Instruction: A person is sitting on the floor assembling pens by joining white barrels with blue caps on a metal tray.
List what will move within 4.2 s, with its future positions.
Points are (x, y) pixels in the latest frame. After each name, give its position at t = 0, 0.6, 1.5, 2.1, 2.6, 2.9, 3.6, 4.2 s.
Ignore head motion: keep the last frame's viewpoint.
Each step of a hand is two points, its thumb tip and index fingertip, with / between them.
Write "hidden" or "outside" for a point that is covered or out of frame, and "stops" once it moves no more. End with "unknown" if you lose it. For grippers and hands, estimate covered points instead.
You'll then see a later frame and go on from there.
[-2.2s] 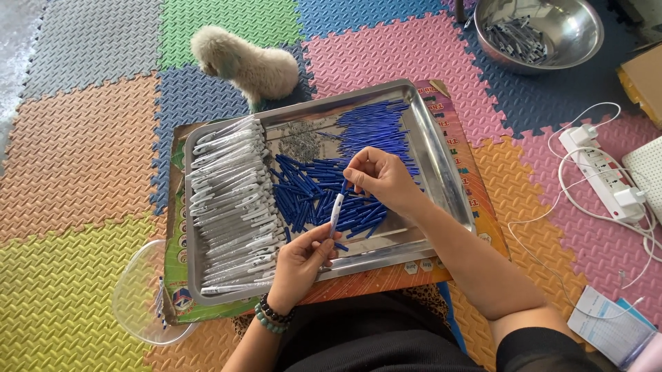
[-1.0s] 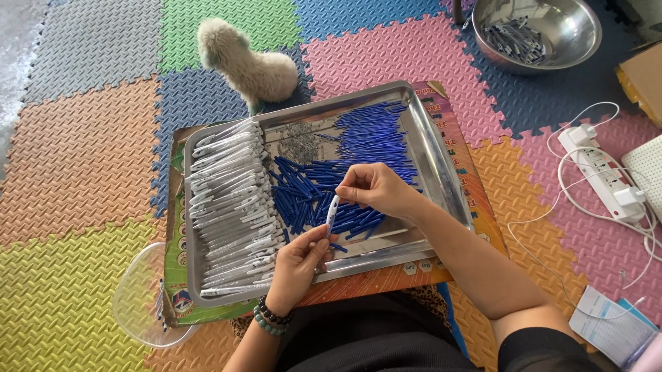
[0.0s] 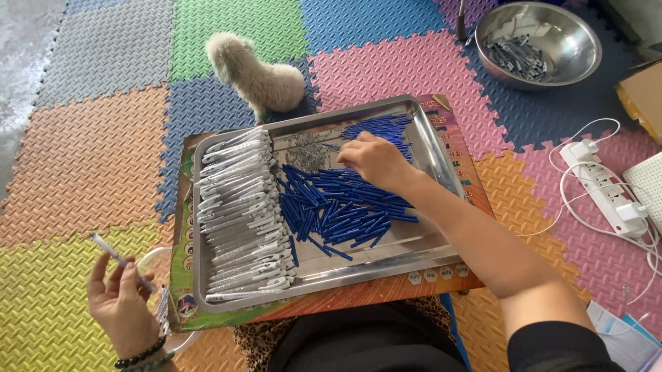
white pen barrel: hidden hidden (326, 216) (348, 221) (345, 225) (346, 228) (337, 224) (348, 228)
left hand: (128, 269)/(106, 254) (205, 267)/(197, 252) (316, 251)/(314, 224) (347, 255)/(346, 234) (344, 256)/(343, 236) (344, 257)/(343, 238) (345, 256)/(341, 240) (349, 258)/(346, 241)
right hand: (346, 163)/(340, 159) (336, 163)/(332, 157) (350, 190)/(348, 178) (350, 196)/(350, 185) (351, 205)/(350, 198) (352, 216)/(349, 211) (404, 177)/(406, 174) (424, 136)/(424, 135)

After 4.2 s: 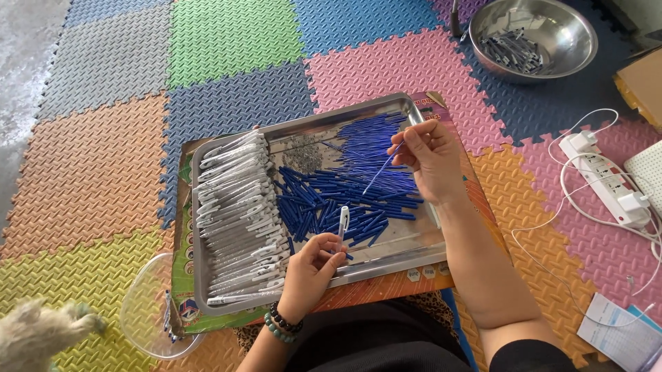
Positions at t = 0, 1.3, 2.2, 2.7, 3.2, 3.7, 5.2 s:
white pen barrel: (341, 228) (324, 224) (333, 220) (348, 225) (341, 222) stops
left hand: (343, 258)/(340, 241) (331, 252)/(330, 235) (333, 253)/(333, 233) (340, 257)/(345, 237) (336, 255)/(338, 234) (337, 256)/(340, 236) (332, 255)/(337, 234)
right hand: (411, 134)/(412, 133) (358, 204)/(357, 201) (363, 190)/(353, 188) (352, 185)/(349, 181) (358, 177)/(358, 177) (352, 185)/(355, 172) (346, 198)/(342, 195)

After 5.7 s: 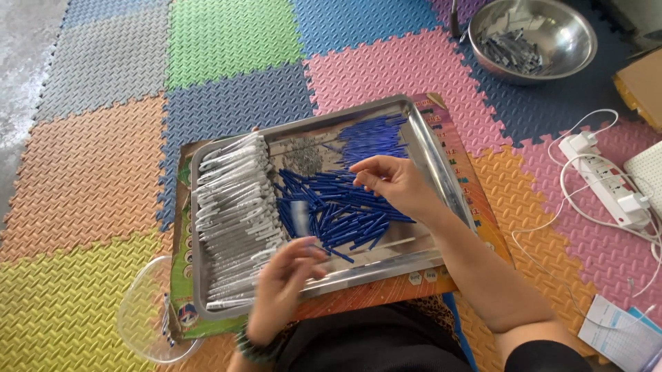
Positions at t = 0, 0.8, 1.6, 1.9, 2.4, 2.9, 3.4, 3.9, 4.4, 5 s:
white pen barrel: hidden hidden hidden (255, 242) (310, 229) (317, 231) (321, 231) (323, 232) (322, 230) (329, 230)
thin blue ink refill: hidden hidden hidden hidden hidden hidden hidden hidden (369, 174) (357, 185)
left hand: (312, 264)/(313, 238) (148, 268)/(133, 256) (242, 278)/(242, 266) (262, 256)/(257, 234) (317, 243)/(308, 221) (325, 246)/(312, 224) (330, 249)/(319, 224) (331, 249)/(321, 224) (325, 243)/(322, 221) (330, 244)/(328, 223)
right hand: (359, 180)/(353, 171) outside (320, 158)/(323, 155) (324, 155)/(324, 154) (322, 176)/(318, 176) (320, 155)/(321, 150) (316, 196)/(318, 191) (376, 167)/(374, 163) (390, 170)/(388, 167) (378, 172)/(375, 166)

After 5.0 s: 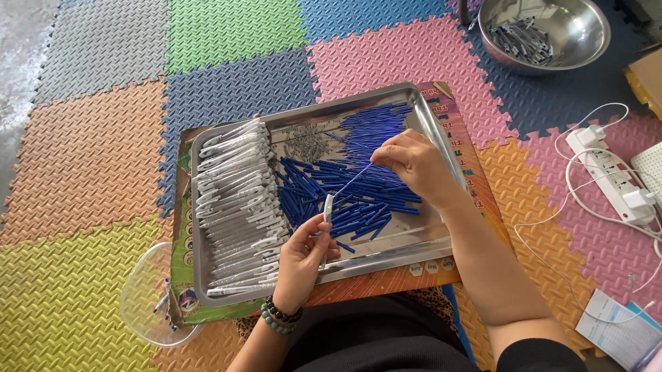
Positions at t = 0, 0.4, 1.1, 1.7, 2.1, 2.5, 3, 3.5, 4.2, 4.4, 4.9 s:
white pen barrel: (327, 223) (330, 222) (326, 225) (326, 225) (329, 226) (326, 225) (325, 226) (324, 224) (287, 222) (171, 228) hidden
blue pen cap: hidden hidden hidden (354, 179) (343, 194) (328, 192) (327, 192) hidden hidden hidden hidden
left hand: (327, 238)/(325, 216) (330, 240)/(329, 217) (327, 241)/(325, 218) (328, 242)/(326, 218) (328, 242)/(329, 218) (327, 242)/(324, 217) (326, 241)/(324, 217) (325, 241)/(323, 216) (292, 245)/(287, 217) (184, 247)/(167, 225) (153, 265)/(121, 256)
right hand: (376, 164)/(373, 159) (378, 161)/(373, 157) (372, 178)/(370, 170) (367, 185)/(361, 175) (357, 190)/(350, 185) (321, 184)/(324, 177) (328, 184)/(324, 175) (324, 193)/(321, 191) (346, 155)/(344, 151) (348, 156)/(345, 153) (317, 153)/(317, 156)

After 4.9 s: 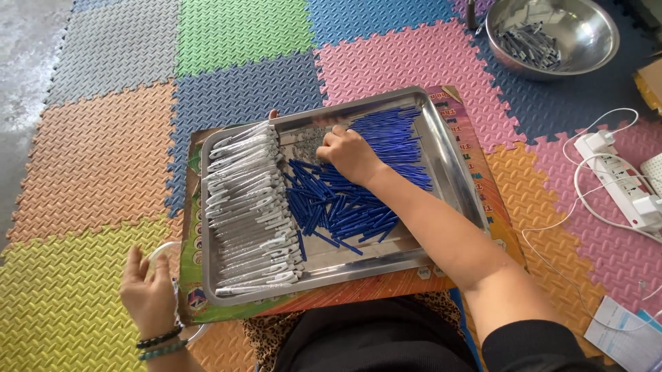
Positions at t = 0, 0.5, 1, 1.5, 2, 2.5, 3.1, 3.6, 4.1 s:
white pen barrel: hidden hidden (318, 228) (333, 231) (327, 228) (328, 227) (336, 232) (340, 235) (341, 235)
thin blue ink refill: hidden hidden hidden hidden hidden (375, 145) (342, 178) (350, 176) (342, 184)
left hand: (164, 260)/(133, 250) (264, 260)/(264, 244) (317, 233)/(321, 215) (330, 231)/(336, 216) (325, 230)/(326, 212) (330, 235)/(327, 213) (339, 240)/(329, 209) (344, 243)/(333, 210) (345, 243)/(336, 212)
right hand: (327, 152)/(327, 155) (333, 153)/(326, 137) (344, 181)/(344, 171) (337, 205)/(334, 199) (399, 147)/(393, 139) (396, 140)/(396, 138) (349, 161)/(354, 141) (357, 146)/(362, 133) (341, 160)/(343, 151)

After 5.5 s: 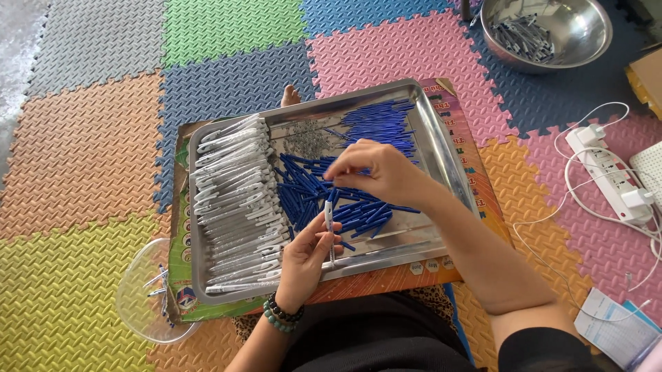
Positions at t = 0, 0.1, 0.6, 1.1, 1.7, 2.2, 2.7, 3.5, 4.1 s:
white pen barrel: (330, 228) (329, 229) (328, 228) (326, 226) (326, 226) (318, 228) (114, 267) hidden hidden
left hand: (331, 239)/(328, 210) (331, 240)/(328, 211) (330, 239)/(327, 211) (326, 235)/(323, 206) (325, 234)/(322, 206) (320, 239)/(318, 211) (115, 268)/(96, 255) (250, 250)/(250, 235) (246, 223)/(243, 209)
right hand: (338, 185)/(330, 179) (328, 186)/(329, 172) (325, 189)/(319, 184) (326, 194)/(322, 194) (325, 195)/(326, 198) (332, 177)/(327, 170) (328, 150)/(331, 149) (325, 153)/(327, 150) (329, 156)/(325, 145)

